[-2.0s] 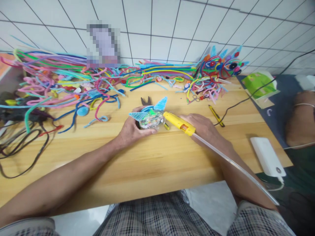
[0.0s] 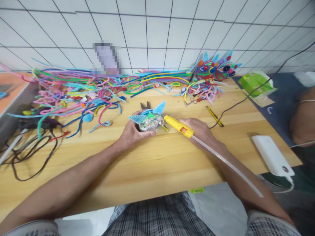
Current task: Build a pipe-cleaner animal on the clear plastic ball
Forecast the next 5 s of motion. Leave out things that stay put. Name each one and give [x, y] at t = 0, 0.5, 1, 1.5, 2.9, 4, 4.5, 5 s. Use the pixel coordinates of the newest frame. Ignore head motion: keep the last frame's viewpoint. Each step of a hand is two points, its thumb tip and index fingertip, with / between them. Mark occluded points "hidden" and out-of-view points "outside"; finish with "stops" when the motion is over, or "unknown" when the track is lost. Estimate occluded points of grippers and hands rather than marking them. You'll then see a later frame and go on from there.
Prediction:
yellow hot glue gun: [179, 127] [176, 126] [174, 127] [173, 126] [173, 127] [174, 128] stops
left hand: [157, 133]/[148, 109] [154, 137]/[147, 110] [158, 101]/[151, 104] [161, 108]/[153, 110] stops

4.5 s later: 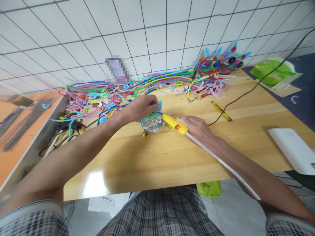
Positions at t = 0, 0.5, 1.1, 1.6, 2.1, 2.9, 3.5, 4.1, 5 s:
yellow hot glue gun: [176, 125] [178, 124] [175, 126] [175, 126] [176, 125] [187, 104] [183, 110] stops
light blue triangular pipe-cleaner ear: [159, 106] [158, 105] [157, 107] [157, 107] [155, 102] [147, 90] stops
left hand: [159, 107]/[153, 109] [159, 106]/[152, 109] [158, 107]/[152, 110] [158, 107]/[152, 110] [156, 101]/[150, 106] [149, 91]/[144, 96] [152, 90]/[147, 100] stops
right hand: [181, 125]/[174, 121] [183, 125]/[175, 120] [181, 127]/[172, 122] [181, 127]/[171, 123] [181, 126]/[172, 122] [178, 111]/[180, 110] [175, 115]/[178, 113] [175, 116]/[178, 115] [175, 116]/[179, 117]

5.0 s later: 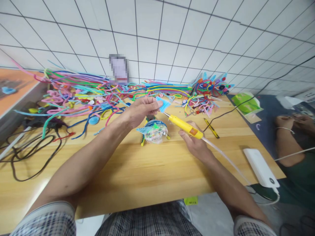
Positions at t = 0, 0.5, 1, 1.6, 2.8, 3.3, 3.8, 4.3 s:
yellow hot glue gun: [187, 127] [187, 127] [187, 127] [190, 125] [193, 123] [224, 106] [228, 118] [227, 122]
light blue triangular pipe-cleaner ear: [163, 104] [164, 105] [164, 105] [164, 106] [163, 106] [163, 105] [164, 105] [163, 111]
left hand: [168, 103]/[156, 111] [168, 103]/[157, 112] [168, 104]/[157, 111] [168, 105]/[157, 112] [167, 107]/[158, 112] [166, 105]/[156, 111] [167, 106]/[158, 112] [164, 113]/[153, 113]
right hand: [179, 130]/[182, 131] [179, 130]/[182, 131] [179, 131]/[182, 131] [180, 128]/[184, 130] [183, 127]/[186, 130] [213, 110]/[211, 111] [223, 121]/[223, 122] [216, 130]/[217, 128]

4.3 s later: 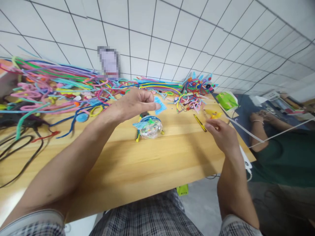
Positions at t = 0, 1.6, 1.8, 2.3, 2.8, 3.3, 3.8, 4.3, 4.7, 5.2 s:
left hand: [160, 108]/[150, 107] [150, 135]/[146, 116] [150, 134]/[146, 115] [149, 133]/[146, 114] stops
right hand: [205, 124]/[205, 122] [159, 110]/[163, 111] unknown

